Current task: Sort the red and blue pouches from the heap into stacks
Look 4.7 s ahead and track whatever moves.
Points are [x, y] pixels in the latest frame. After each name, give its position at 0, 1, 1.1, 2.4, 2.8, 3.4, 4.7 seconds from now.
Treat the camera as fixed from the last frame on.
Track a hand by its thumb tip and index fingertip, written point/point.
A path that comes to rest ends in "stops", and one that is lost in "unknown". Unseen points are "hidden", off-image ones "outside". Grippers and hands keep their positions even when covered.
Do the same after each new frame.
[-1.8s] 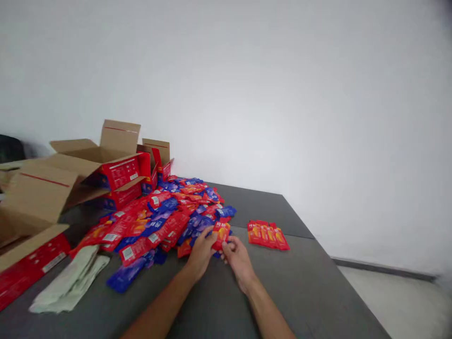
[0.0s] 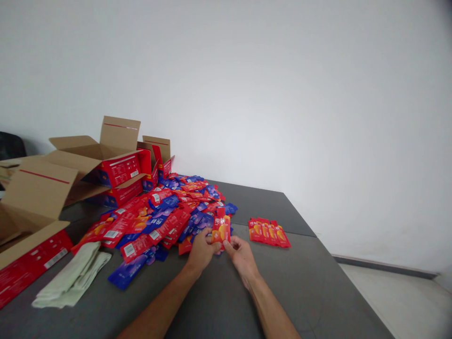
red pouch: [221, 231] [223, 245] [221, 251] [216, 256] [230, 249] [248, 226] [250, 225]
left hand: [225, 244]/[220, 234] [222, 237]/[222, 240] [222, 241]/[222, 244] [215, 235]/[215, 243] [227, 251]/[226, 252] [246, 227]/[246, 222] [238, 237]/[239, 226]
right hand: [225, 241]/[224, 243] [229, 237]/[226, 237] [230, 236]/[227, 234] [230, 236]/[227, 244] [241, 234]/[239, 242] [262, 244]/[260, 230] [249, 242]/[245, 227]

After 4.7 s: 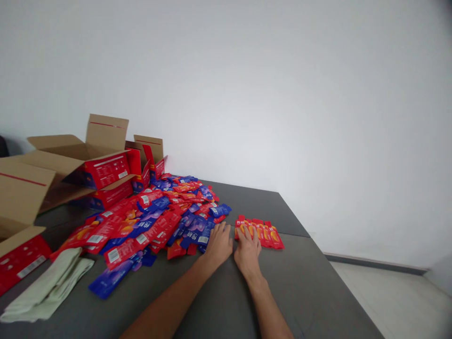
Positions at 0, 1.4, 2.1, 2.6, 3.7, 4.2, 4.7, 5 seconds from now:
red pouch: hidden [200, 244] [195, 254] [196, 256] [204, 245] [225, 231] [272, 231] [278, 234]
left hand: [230, 239]/[232, 227] [202, 230]/[204, 226] [201, 232]/[202, 234] [201, 232]/[201, 234] [202, 234]/[202, 226] [227, 247]/[225, 232] [272, 246]/[271, 234] [276, 246]/[273, 232]
right hand: [242, 244]/[238, 229] [212, 247]/[212, 234] [197, 261]/[198, 271] [197, 264]/[200, 274] [204, 256]/[205, 261] [226, 238]/[228, 234] unknown

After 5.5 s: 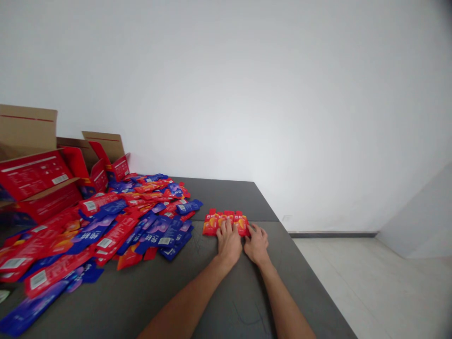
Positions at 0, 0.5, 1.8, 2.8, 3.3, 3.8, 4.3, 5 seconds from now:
red pouch: hidden hidden hidden [148, 249] [134, 259] [137, 256] [182, 229] [199, 224]
left hand: [237, 233]/[237, 224] [235, 233]/[235, 225] [123, 240]/[118, 230] [160, 231]/[164, 238] [152, 227]/[151, 241] [152, 227]/[155, 238] [186, 237]/[188, 226] [200, 234]/[203, 228]
right hand: [249, 239]/[247, 226] [250, 236]/[248, 226] [163, 249]/[163, 232] [166, 248]/[169, 253] [148, 268]/[153, 273] [154, 260]/[159, 265] [190, 237]/[198, 227] [214, 236]/[209, 229]

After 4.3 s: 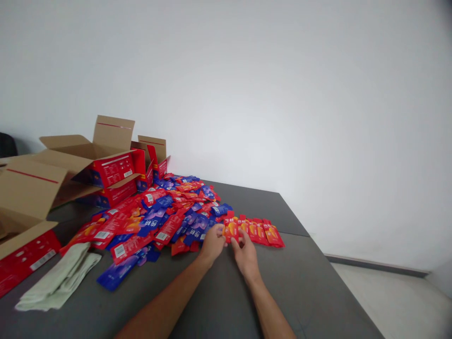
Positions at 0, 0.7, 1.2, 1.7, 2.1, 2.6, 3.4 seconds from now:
left hand: [227, 238]/[228, 228] [237, 237]/[238, 232] [241, 238]/[241, 233] [232, 238]/[235, 229] [194, 230]/[195, 219] [182, 231]/[182, 220] [201, 225]/[200, 230]
right hand: [233, 237]/[237, 230] [249, 241]/[244, 233] [251, 240]/[246, 234] [244, 237]/[242, 229] [225, 243]/[224, 231] [214, 248]/[212, 236] [210, 249]/[210, 253]

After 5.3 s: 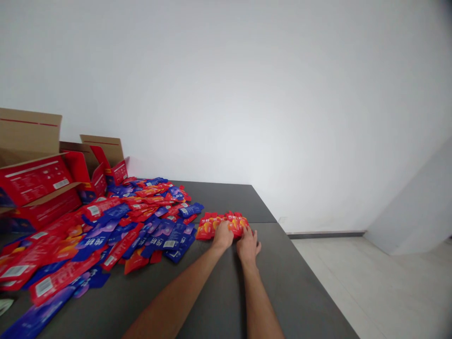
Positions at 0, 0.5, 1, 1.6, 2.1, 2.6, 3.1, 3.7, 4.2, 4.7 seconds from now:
red pouch: [121, 247] [121, 247] [121, 247] [121, 247] [140, 244] [160, 241] [161, 257] [170, 248] [213, 225] [225, 223]
left hand: [232, 232]/[234, 223] [232, 234]/[234, 227] [221, 236]/[223, 229] [155, 242]/[158, 229] [135, 252]/[136, 233] [155, 237]/[159, 228] [159, 235]/[163, 241] [163, 233]/[167, 234] [212, 235]/[213, 223] unknown
right hand: [244, 241]/[244, 227] [243, 241]/[243, 227] [234, 236]/[234, 222] [200, 245]/[196, 230] [192, 250]/[186, 235] [184, 248]/[180, 239] [161, 267]/[167, 265] [174, 254]/[177, 254] [227, 227]/[228, 222] [237, 234]/[236, 225]

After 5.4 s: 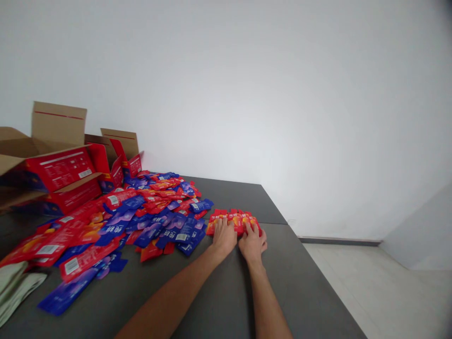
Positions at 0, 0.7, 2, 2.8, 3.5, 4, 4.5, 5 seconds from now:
red pouch: hidden hidden [171, 217] [193, 225] [178, 249] [190, 227] [190, 230] [219, 223]
left hand: [234, 232]/[233, 224] [188, 243]/[190, 236] [157, 218]/[162, 223] [190, 241]/[189, 240] [176, 228]/[179, 236] [191, 239]/[186, 230] [188, 232]/[188, 228] [219, 233]/[221, 217]
right hand: [247, 235]/[247, 223] [210, 241]/[208, 228] [192, 245]/[187, 236] [192, 240]/[193, 244] [185, 261]/[189, 265] [195, 246]/[197, 254] [197, 246]/[200, 232] [226, 233]/[224, 221]

